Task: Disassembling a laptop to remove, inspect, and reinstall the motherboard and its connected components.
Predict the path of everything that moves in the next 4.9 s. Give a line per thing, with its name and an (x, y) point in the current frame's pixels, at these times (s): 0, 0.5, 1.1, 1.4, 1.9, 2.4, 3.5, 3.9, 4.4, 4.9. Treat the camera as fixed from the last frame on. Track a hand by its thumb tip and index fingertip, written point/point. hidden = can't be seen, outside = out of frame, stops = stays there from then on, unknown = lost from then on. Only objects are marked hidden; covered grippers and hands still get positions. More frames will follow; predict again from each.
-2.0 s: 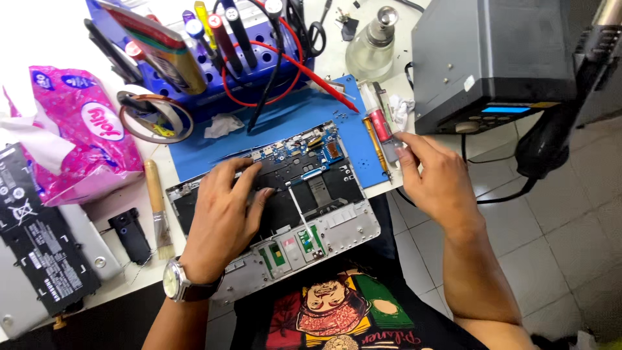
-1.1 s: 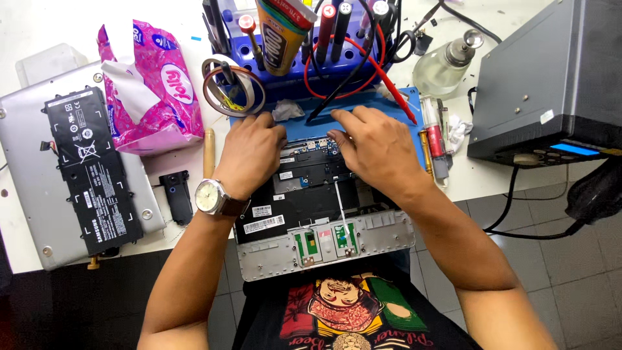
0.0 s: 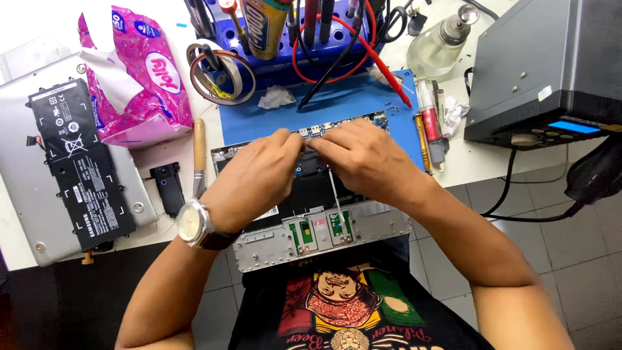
dark blue tweezers: (326, 145) (356, 175) (354, 171) (355, 171) (355, 172) (356, 171) (341, 169) (333, 168) stops
left hand: (286, 161)/(292, 158) (316, 169)/(320, 144) (315, 174)/(319, 146) (315, 174)/(320, 146) (314, 172)/(320, 146) (315, 173)/(318, 147) (316, 172)/(305, 152) (309, 169)/(302, 150) (309, 170)/(299, 151) (290, 179)/(275, 156)
right hand: (320, 152)/(312, 143) (369, 176)/(363, 173) (366, 173)/(365, 168) (365, 171)/(364, 168) (365, 171)/(361, 170) (366, 172)/(364, 169) (352, 165)/(338, 149) (351, 164)/(333, 148) (347, 166)/(331, 148) (345, 163)/(330, 148)

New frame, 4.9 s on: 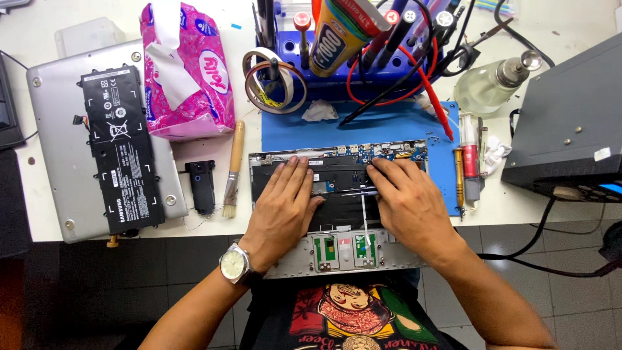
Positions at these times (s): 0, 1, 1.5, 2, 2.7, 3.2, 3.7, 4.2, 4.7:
dark blue tweezers: (367, 192) (369, 187) (367, 187) (358, 199) (404, 157) (411, 150) (401, 187) (405, 191) (408, 196)
left hand: (324, 196)/(312, 171) (283, 173)/(277, 162) (288, 183)/(281, 166) (306, 196)/(321, 177) (366, 197)/(367, 178) (364, 197)/(368, 177) (350, 194)/(352, 174) (353, 197)/(355, 173) (364, 196)/(364, 176)
right hand: (380, 188)/(368, 171) (379, 184)/(368, 169) (379, 187)/(367, 169) (373, 198)/(359, 177) (412, 163)/(407, 149) (409, 150)/(408, 143) (404, 186)/(394, 168) (405, 194)/(403, 170) (408, 196)/(405, 175)

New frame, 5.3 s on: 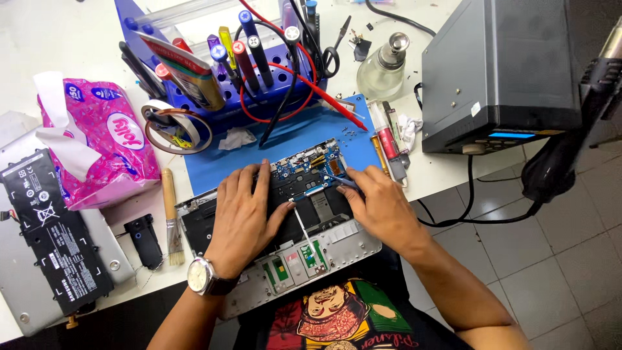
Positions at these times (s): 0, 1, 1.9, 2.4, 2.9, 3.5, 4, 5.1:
dark blue tweezers: (347, 182) (269, 153) (287, 151) stops
gold precision screwdriver: (381, 157) (381, 157) (383, 162) (377, 165) (389, 160) (396, 156) (363, 160) (365, 163)
left hand: (291, 204)/(265, 165) (303, 220)/(280, 181) (322, 223)/(311, 187) (326, 226)/(315, 188) (321, 228)/(313, 193) (313, 207)/(310, 182) (311, 193)/(312, 185) (304, 202)/(306, 187)
right hand: (341, 187)/(345, 170) (281, 152)/(278, 153) (379, 178)/(379, 167) (378, 178)/(385, 180) (372, 161)/(378, 153) (387, 153)/(390, 155) (354, 160)/(365, 150) (354, 171)/(372, 133)

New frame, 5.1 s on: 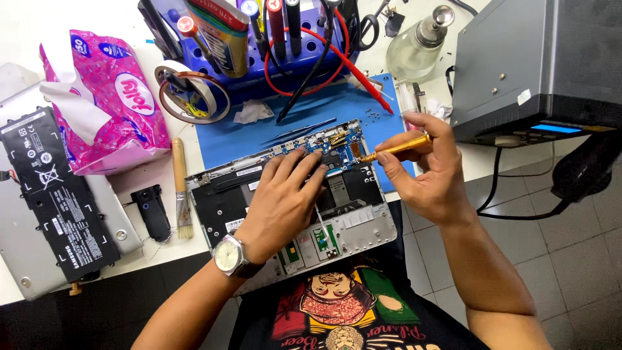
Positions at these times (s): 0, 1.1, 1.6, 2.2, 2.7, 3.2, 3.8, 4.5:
gold precision screwdriver: (397, 149) (355, 158) (352, 158) (349, 154) (329, 169) (356, 169) (354, 165) (349, 163)
left hand: (322, 186)/(325, 169) (324, 191)/(325, 168) (319, 194)/(322, 166) (320, 193)/(322, 166) (324, 198)/(323, 168) stops
right hand: (381, 156)/(406, 116) (356, 167)/(350, 150) (351, 169)/(346, 154) (349, 165)/(342, 142) (341, 174)/(323, 157) (349, 176)/(344, 151) (346, 174)/(345, 147) (345, 168)/(341, 152)

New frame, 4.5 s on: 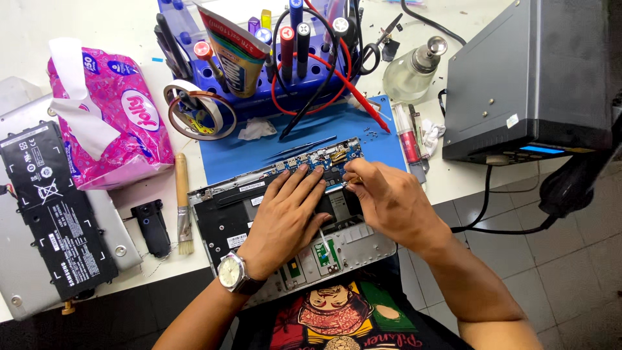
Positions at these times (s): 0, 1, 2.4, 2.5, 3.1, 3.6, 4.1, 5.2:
gold precision screwdriver: (353, 179) (403, 156) (414, 156) (409, 162) (391, 166) (384, 166) (381, 167) (350, 165)
left hand: (331, 215)/(325, 183) (330, 217)/(325, 184) (328, 210)/(325, 179) (328, 207)/(325, 177) (335, 196)/(338, 188) (327, 193)/(329, 187) (325, 193)/(328, 187) (289, 211)/(287, 193)
right hand: (348, 183)/(345, 168) (389, 155)/(413, 140) (396, 160)/(436, 130) (389, 166)/(428, 133) (377, 169)/(404, 132) (370, 168)/(396, 132) (365, 170)/(393, 132) (335, 173)/(352, 134)

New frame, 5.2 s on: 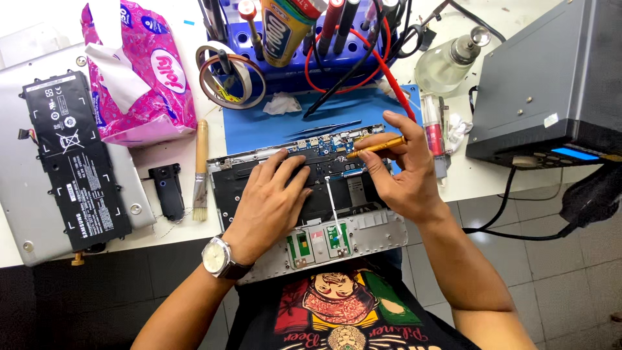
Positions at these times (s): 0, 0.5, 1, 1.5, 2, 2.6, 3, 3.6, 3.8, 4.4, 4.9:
gold precision screwdriver: (378, 147) (365, 153) (350, 137) (327, 124) (326, 153) (315, 164) hidden hidden hidden hidden hidden
left hand: (307, 189)/(307, 171) (303, 184)/(307, 170) (295, 187)/(290, 165) (295, 189)/(288, 162) (292, 183)/(285, 158) (290, 184)/(285, 158) (291, 187)/(284, 158) (293, 199)/(285, 159) (292, 197)/(285, 160) stops
right hand: (362, 155)/(385, 115) (351, 158)/(368, 119) (336, 144)/(355, 101) (313, 133)/(327, 89) (314, 163)/(324, 118) (306, 174)/(299, 139) (288, 182)/(255, 165) (289, 195)/(259, 174) (291, 186)/(271, 166) (289, 183)/(270, 162) (290, 187)/(270, 160)

